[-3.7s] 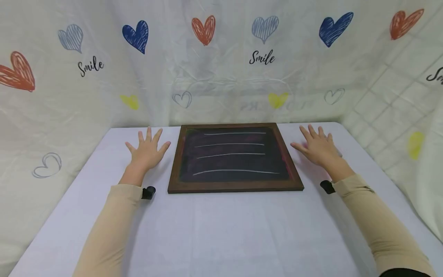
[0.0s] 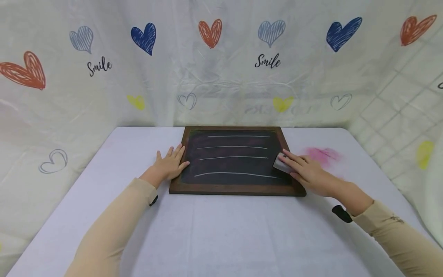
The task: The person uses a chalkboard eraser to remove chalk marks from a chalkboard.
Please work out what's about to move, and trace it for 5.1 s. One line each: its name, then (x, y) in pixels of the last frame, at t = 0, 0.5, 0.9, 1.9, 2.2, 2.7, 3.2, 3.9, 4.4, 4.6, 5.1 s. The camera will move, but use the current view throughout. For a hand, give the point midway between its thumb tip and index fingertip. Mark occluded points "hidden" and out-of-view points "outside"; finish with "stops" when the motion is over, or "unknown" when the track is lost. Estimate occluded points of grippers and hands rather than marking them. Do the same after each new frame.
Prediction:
gray chalkboard eraser: (284, 164) (281, 173) (274, 173) (246, 172) (237, 171) (221, 171) (205, 171) (208, 171) (263, 168) (271, 169) (259, 169)
right hand: (291, 166) (287, 177) (280, 176) (250, 175) (242, 175) unknown

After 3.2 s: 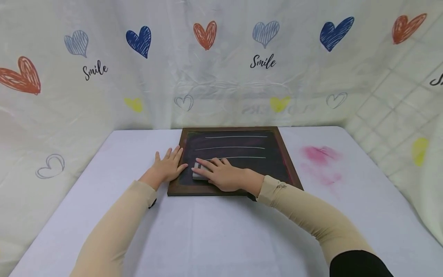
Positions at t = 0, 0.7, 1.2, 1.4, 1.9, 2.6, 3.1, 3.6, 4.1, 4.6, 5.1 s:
gray chalkboard eraser: (202, 172) (206, 171) (260, 168) (268, 169) (257, 169) (200, 174) (194, 175) (240, 170) (265, 169) (247, 169) (224, 172)
right hand: (206, 176) (212, 175) (266, 171) (274, 171) (260, 173) (205, 179) (200, 179) (244, 174) (270, 172) (252, 172) (229, 176)

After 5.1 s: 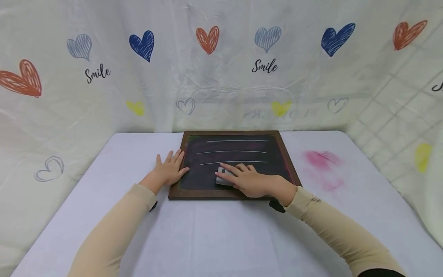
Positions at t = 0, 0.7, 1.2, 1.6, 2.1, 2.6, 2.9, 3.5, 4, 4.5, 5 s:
gray chalkboard eraser: (226, 176) (264, 168) (269, 164) (271, 157) (269, 158) (253, 158) (243, 158) (221, 160) (203, 160) (199, 161) (235, 157)
right hand: (231, 180) (268, 171) (273, 167) (277, 160) (274, 160) (258, 160) (247, 160) (226, 161) (207, 163) (206, 164) (240, 159)

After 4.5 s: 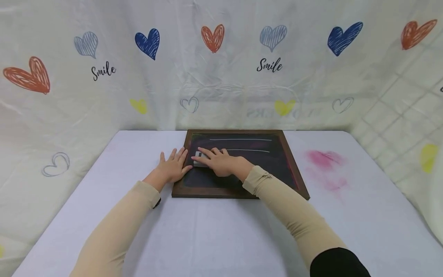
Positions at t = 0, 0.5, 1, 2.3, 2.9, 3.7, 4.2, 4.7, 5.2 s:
gray chalkboard eraser: (202, 159) (239, 156) (260, 154) (246, 154) (244, 151) (216, 154) (257, 151) (272, 147) (265, 146)
right hand: (209, 163) (244, 158) (263, 157) (248, 156) (247, 154) (220, 156) (260, 153) (276, 147) (268, 146)

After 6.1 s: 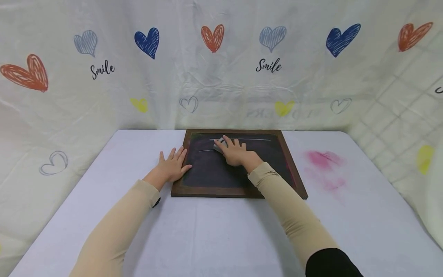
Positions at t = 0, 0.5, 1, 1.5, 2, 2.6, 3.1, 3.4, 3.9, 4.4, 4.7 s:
gray chalkboard eraser: (221, 146) (196, 148) (214, 147) (257, 145) (251, 144) (206, 149) (203, 151) (231, 146) (253, 144) (229, 157) (243, 150)
right hand: (225, 147) (200, 152) (218, 148) (260, 145) (254, 143) (210, 151) (208, 153) (235, 147) (256, 144) (235, 158) (248, 151)

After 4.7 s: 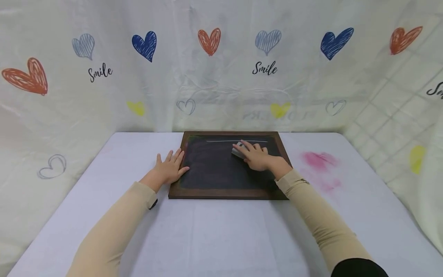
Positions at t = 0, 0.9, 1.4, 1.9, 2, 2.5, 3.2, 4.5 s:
gray chalkboard eraser: (240, 151) (204, 150) (210, 148) (247, 143) (249, 142) (265, 138) (267, 137) (228, 138)
right hand: (245, 152) (208, 153) (213, 150) (250, 143) (253, 143) (269, 138) (271, 137) (231, 138)

